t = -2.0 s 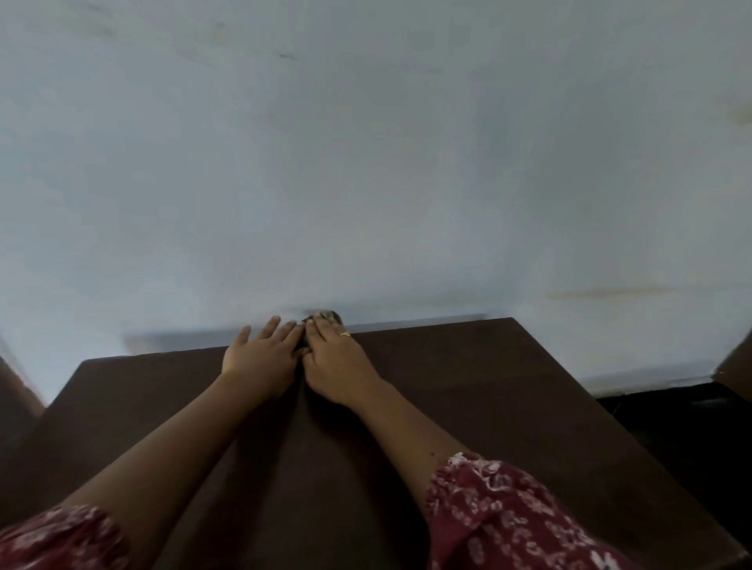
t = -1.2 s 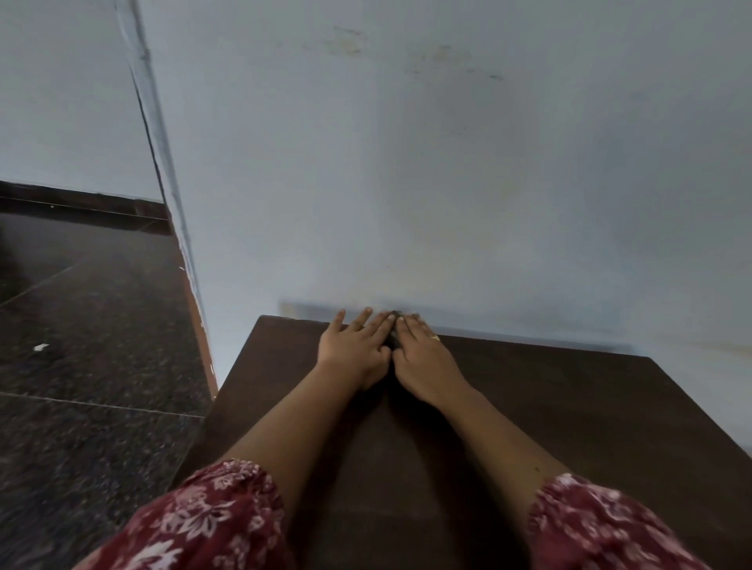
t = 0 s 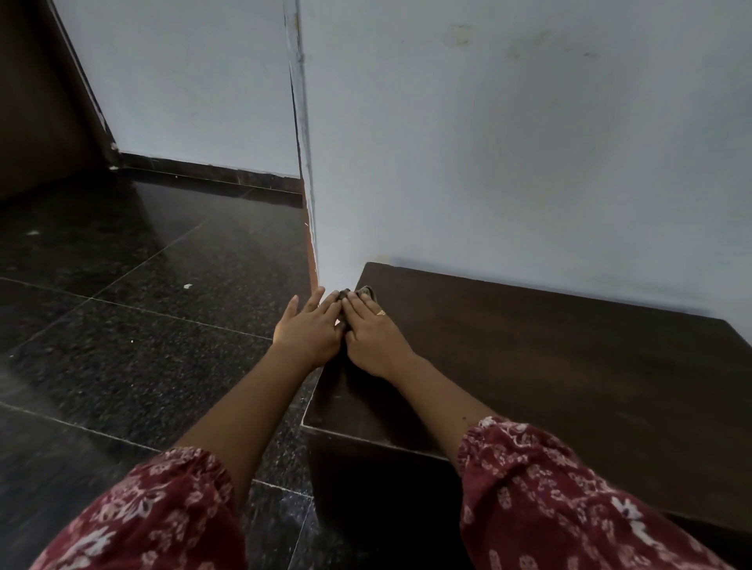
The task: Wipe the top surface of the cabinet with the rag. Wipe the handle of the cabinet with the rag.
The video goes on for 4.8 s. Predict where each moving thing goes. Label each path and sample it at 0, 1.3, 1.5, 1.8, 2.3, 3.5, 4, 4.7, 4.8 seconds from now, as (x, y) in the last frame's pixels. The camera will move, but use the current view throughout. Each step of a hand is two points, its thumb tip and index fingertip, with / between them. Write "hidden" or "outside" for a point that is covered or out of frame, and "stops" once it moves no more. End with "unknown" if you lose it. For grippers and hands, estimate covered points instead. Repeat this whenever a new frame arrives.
green checkered rag: (354, 297) (404, 399) (335, 397) (364, 405) (529, 439) outside outside outside outside
left hand: (342, 318)/(343, 292) (380, 436)/(381, 383) (320, 442)/(318, 386) (351, 461)/(351, 405) (506, 486)/(506, 428) outside outside outside outside
right hand: (344, 322)/(346, 297) (403, 461)/(391, 396) (333, 448)/(331, 395) (380, 454)/(363, 399) (542, 503)/(516, 427) outside outside outside outside

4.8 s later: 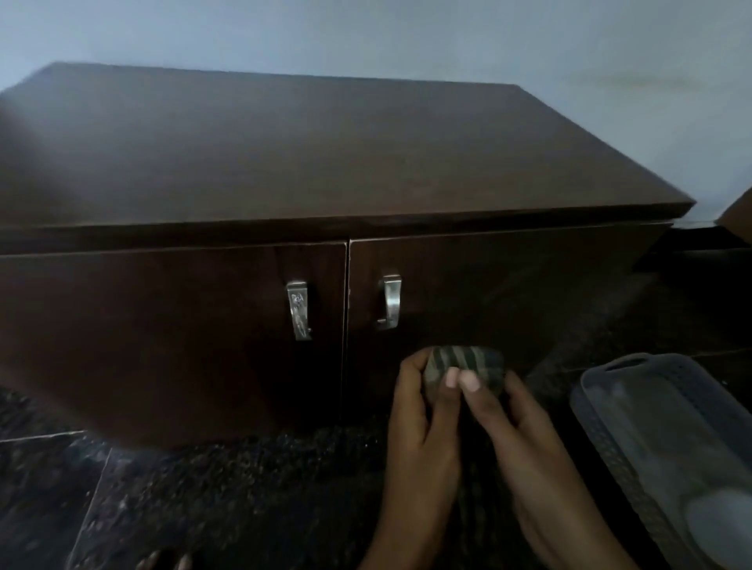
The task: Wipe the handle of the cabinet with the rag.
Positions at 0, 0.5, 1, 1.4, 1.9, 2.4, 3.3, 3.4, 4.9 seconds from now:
green checkered rag: (466, 394) (398, 352) (409, 358) (405, 352) (398, 346) (396, 349) (388, 351) (387, 352) (402, 329)
left hand: (465, 360)/(471, 354) (392, 325)/(382, 312) (381, 290)/(377, 291) (378, 287)/(375, 285) (374, 301)/(369, 296) (376, 314)/(371, 310) (371, 332)/(366, 339) (372, 333)/(366, 343) (385, 290)/(377, 298)
right hand: (464, 382)/(443, 362) (402, 323)/(409, 317) (393, 281)/(403, 284) (384, 283)/(400, 285) (387, 285)/(405, 288) (393, 303)/(404, 311) (385, 326)/(409, 326) (385, 326)/(414, 327) (394, 278)/(421, 279)

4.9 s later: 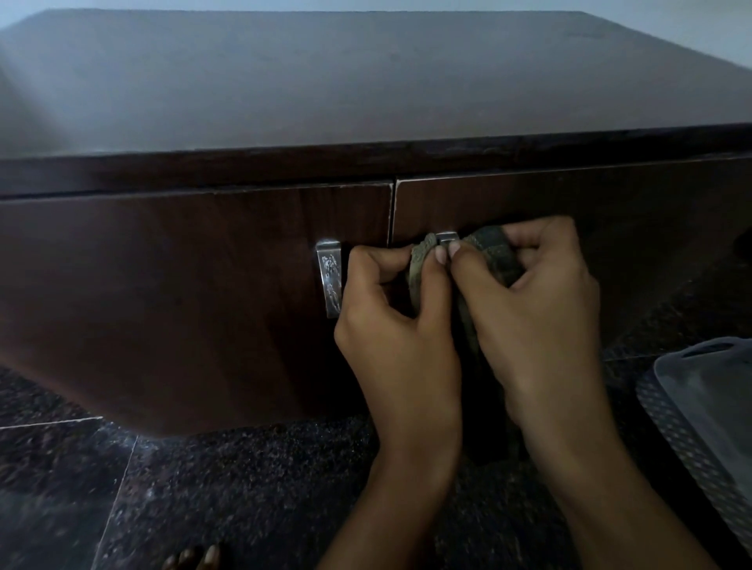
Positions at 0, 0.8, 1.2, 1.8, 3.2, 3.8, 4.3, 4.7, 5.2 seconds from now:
green checkered rag: (463, 300) (347, 326) (328, 290) (336, 288) (332, 324) (333, 330) (329, 332) (333, 337) (454, 410)
left hand: (440, 250)/(429, 261) (324, 311)/(306, 304) (312, 262)/(288, 261) (312, 255)/(291, 262) (320, 296)/(305, 313) (318, 313)/(311, 322) (317, 314)/(308, 324) (319, 316)/(314, 329) (440, 370)/(451, 348)
right hand: (451, 234)/(489, 234) (342, 314)/(354, 286) (325, 258)/(337, 244) (322, 247)/(337, 246) (327, 294)/(345, 293) (332, 310)/(345, 303) (330, 311)/(357, 304) (331, 315)/(361, 314) (463, 351)/(475, 349)

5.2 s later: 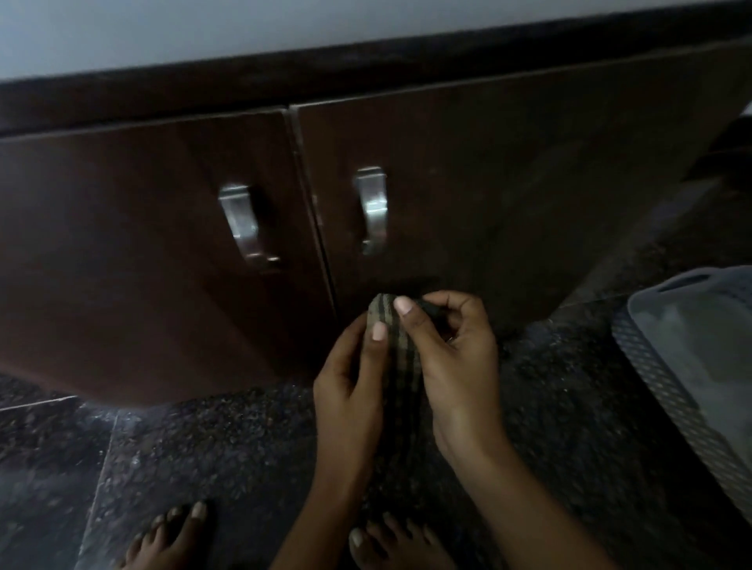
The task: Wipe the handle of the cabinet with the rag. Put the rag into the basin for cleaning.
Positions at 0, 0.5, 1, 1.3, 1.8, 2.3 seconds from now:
green checkered rag: (402, 358) (630, 370) outside (751, 371) (734, 372) (738, 362)
left hand: (384, 319)/(398, 297) (604, 320)/(619, 311) outside (747, 343)/(734, 338) (705, 362)/(716, 341) (708, 335)/(723, 305)
right hand: (410, 298)/(423, 295) (644, 341)/(635, 324) outside (748, 369)/outside (745, 382)/outside (720, 381)/(741, 364)

